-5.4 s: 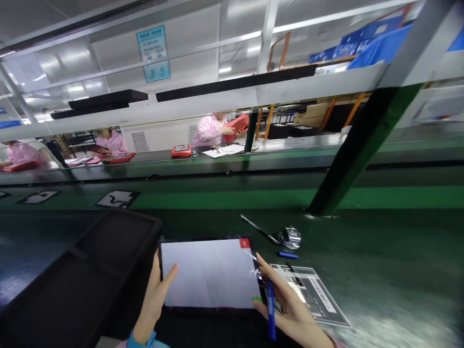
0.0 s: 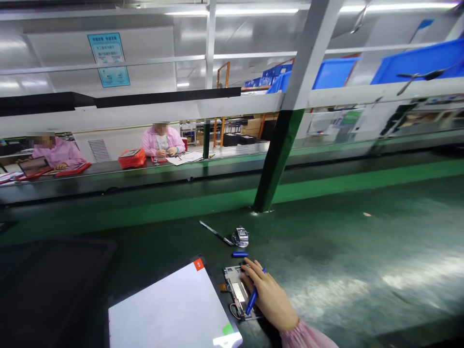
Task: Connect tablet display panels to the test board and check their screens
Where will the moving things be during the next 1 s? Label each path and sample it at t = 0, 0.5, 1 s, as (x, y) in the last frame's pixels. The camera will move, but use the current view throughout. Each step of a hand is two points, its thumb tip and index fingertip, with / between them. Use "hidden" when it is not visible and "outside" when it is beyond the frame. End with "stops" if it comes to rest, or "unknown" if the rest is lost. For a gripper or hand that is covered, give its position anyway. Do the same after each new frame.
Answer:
blue pen: (255, 293) (260, 341) outside
right hand: (245, 275)/(239, 268) outside (252, 310)/(236, 314)

